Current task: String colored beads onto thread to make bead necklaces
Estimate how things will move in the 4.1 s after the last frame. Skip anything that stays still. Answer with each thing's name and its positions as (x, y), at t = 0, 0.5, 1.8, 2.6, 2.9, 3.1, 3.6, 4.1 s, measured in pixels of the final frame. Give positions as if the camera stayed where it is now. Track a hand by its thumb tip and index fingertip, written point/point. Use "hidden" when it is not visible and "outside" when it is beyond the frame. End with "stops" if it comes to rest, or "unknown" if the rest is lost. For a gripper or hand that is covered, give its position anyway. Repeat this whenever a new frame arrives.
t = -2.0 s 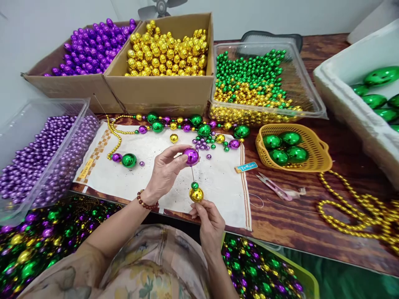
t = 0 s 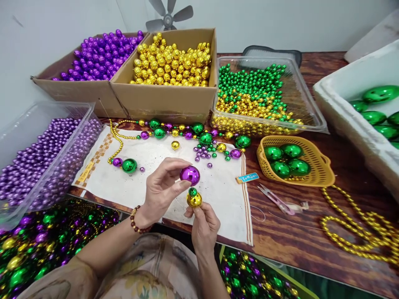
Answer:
long beading needle with thread: (193, 189) (190, 178) (228, 186) (228, 187) (228, 187) (228, 187) (225, 192) (224, 192)
medium purple bead: (190, 176) (188, 167) (229, 175) (229, 175) (228, 175) (229, 175) (224, 181) (223, 181)
medium gold bead: (195, 200) (191, 192) (227, 197) (227, 198) (226, 199) (227, 198) (226, 204) (226, 205)
small green bead: (193, 192) (190, 180) (227, 187) (228, 188) (227, 188) (228, 188) (225, 193) (224, 194)
left hand: (190, 182)/(189, 167) (185, 168)/(187, 160) (210, 165)/(212, 165) (195, 154)/(197, 152) (197, 156)/(199, 153) (198, 162)/(201, 159) (257, 103)/(259, 107) (270, 106)/(270, 107)
right hand: (196, 206)/(191, 207) (194, 205)/(192, 205) (227, 208)/(225, 210) (227, 208)/(225, 211) (227, 209)/(224, 211) (227, 209)/(224, 212) (233, 215)/(224, 220) (232, 215)/(223, 220)

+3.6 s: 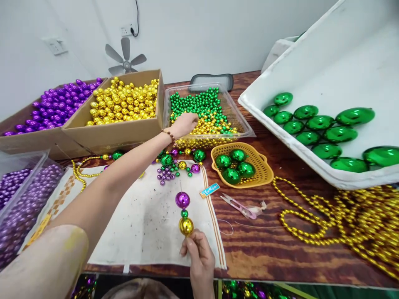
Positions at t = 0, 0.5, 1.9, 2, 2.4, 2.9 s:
long beading needle with thread: (184, 212) (185, 212) (164, 209) (164, 209) (158, 208) (181, 220)
medium purple bead: (182, 200) (184, 200) (154, 202) (154, 202) (152, 203) (157, 236)
medium gold bead: (186, 226) (187, 227) (162, 232) (162, 230) (151, 225) (138, 250)
small green bead: (184, 213) (187, 214) (154, 220) (154, 218) (145, 217) hidden
small gold bead: hidden hidden (151, 178) (153, 180) (161, 188) hidden
left hand: (194, 123)/(198, 126) (207, 123)/(208, 124) (149, 177)/(155, 172) (151, 181)/(156, 175) (161, 185)/(169, 182) (177, 222)/(184, 218)
right hand: (191, 237)/(186, 246) (192, 237)/(186, 245) (169, 242)/(168, 247) (168, 240)/(168, 245) (159, 234)/(162, 233) (179, 217)/(184, 219)

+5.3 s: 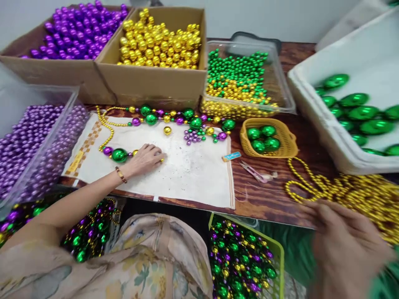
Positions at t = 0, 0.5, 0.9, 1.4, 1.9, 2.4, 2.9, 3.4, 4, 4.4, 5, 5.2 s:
long beading needle with thread: hidden (237, 177) (241, 183) (243, 185) (241, 181) (239, 178) (236, 174) (217, 170) (195, 172) (196, 171) (199, 169) (199, 169)
large green bead: (253, 134) (253, 134) (256, 133) (262, 132) (210, 159) (212, 159) (213, 164) (202, 157) (199, 140) (200, 142) (208, 156) (208, 157)
left hand: (160, 161)/(164, 158) (216, 147)/(221, 139) (267, 135)/(257, 127) (265, 139)/(267, 117) (214, 163)/(212, 150) (215, 164)/(213, 150) (212, 174)/(211, 148) (205, 166)/(207, 147) (200, 144)/(199, 129) (200, 145)/(201, 130) (207, 162)/(210, 141) (207, 165)/(210, 143)
right hand: (306, 197)/(311, 199) (240, 187)/(236, 182) (250, 190)/(245, 186) (250, 190)/(246, 185) (243, 185)/(245, 183) (242, 185)/(244, 182) (234, 180)/(232, 176) (210, 189)/(208, 183) (198, 194)/(193, 190) (197, 193)/(192, 188) (197, 184)/(192, 181) (197, 184)/(192, 182)

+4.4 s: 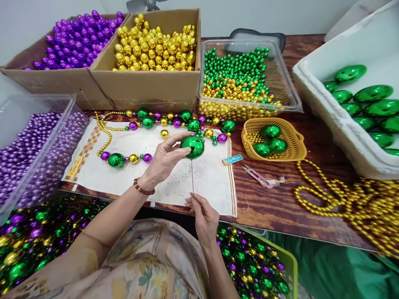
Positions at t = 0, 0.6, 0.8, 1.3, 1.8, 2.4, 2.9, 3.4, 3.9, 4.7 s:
long beading needle with thread: (193, 176) (196, 175) (195, 174) (190, 171) (190, 168) (200, 162) (208, 164) (200, 170) (196, 172) hidden
large green bead: (193, 147) (199, 162) (199, 164) (191, 158) (191, 161) (199, 170) (207, 172) (200, 176) (198, 179) (197, 175)
left hand: (191, 150)/(192, 134) (198, 170)/(200, 147) (196, 173)/(200, 148) (186, 163)/(188, 141) (186, 170)/(191, 144) (200, 177)/(200, 156) (189, 148)/(192, 147) (191, 144)/(194, 142) (187, 145)/(191, 143) (208, 159)/(210, 164)
right hand: (194, 200)/(189, 195) (193, 191)/(188, 187) (193, 191)/(188, 189) (189, 189)/(184, 185) (188, 185)/(182, 182) (197, 183)/(194, 185) (207, 186)/(203, 185) (205, 191)/(201, 190) (205, 195)/(200, 193) (209, 184)/(217, 172)

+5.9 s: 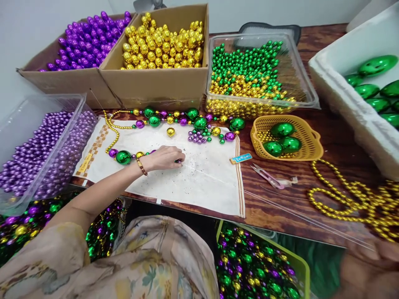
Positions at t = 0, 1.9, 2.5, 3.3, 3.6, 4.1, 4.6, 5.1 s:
long beading needle with thread: hidden hidden (227, 175) (213, 178) (216, 179) (207, 176) (208, 176) (210, 174)
large green bead: (178, 159) (167, 161) stops
medium gold bead: (170, 132) (171, 131) (201, 145) (212, 150) (217, 153) (212, 146) (212, 149) (217, 158)
left hand: (179, 164)/(179, 165) (174, 130)/(171, 128) (200, 153)/(204, 135) (214, 155)/(217, 143) (216, 158)/(221, 144) (211, 147)/(213, 137) (212, 150)/(214, 140) (218, 163)/(217, 148)

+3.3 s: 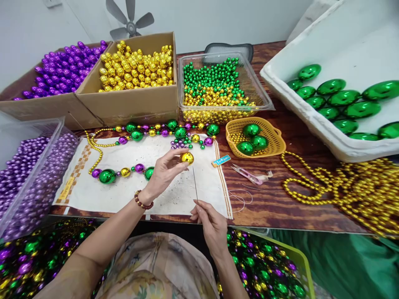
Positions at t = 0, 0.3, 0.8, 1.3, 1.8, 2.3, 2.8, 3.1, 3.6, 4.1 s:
long beading needle with thread: (195, 184) (198, 185) (189, 183) (190, 183) (190, 181) (193, 172) (205, 170) (204, 175) (205, 173) (193, 178)
medium gold bead: (187, 159) (191, 161) (185, 155) (184, 158) (187, 166) (193, 174) (206, 179) (205, 183) (206, 183) (196, 189)
small green bead: hidden hidden hidden hidden hidden hidden hidden hidden (199, 150) (185, 151)
left hand: (188, 163)/(190, 151) (190, 166)/(193, 152) (184, 157)/(185, 147) (184, 159)/(186, 150) (189, 171)/(187, 157) (193, 175)/(192, 164) (196, 161)/(197, 158) (190, 146)/(194, 149) (200, 150)/(202, 148) (187, 146)/(189, 150)
right hand: (198, 207)/(192, 202) (200, 206)/(194, 202) (194, 207)/(188, 202) (193, 203)/(187, 199) (191, 201)/(186, 196) (194, 194)/(188, 188) (204, 191)/(202, 190) (204, 195)/(201, 194) (205, 195)/(202, 194) (199, 202)/(196, 201)

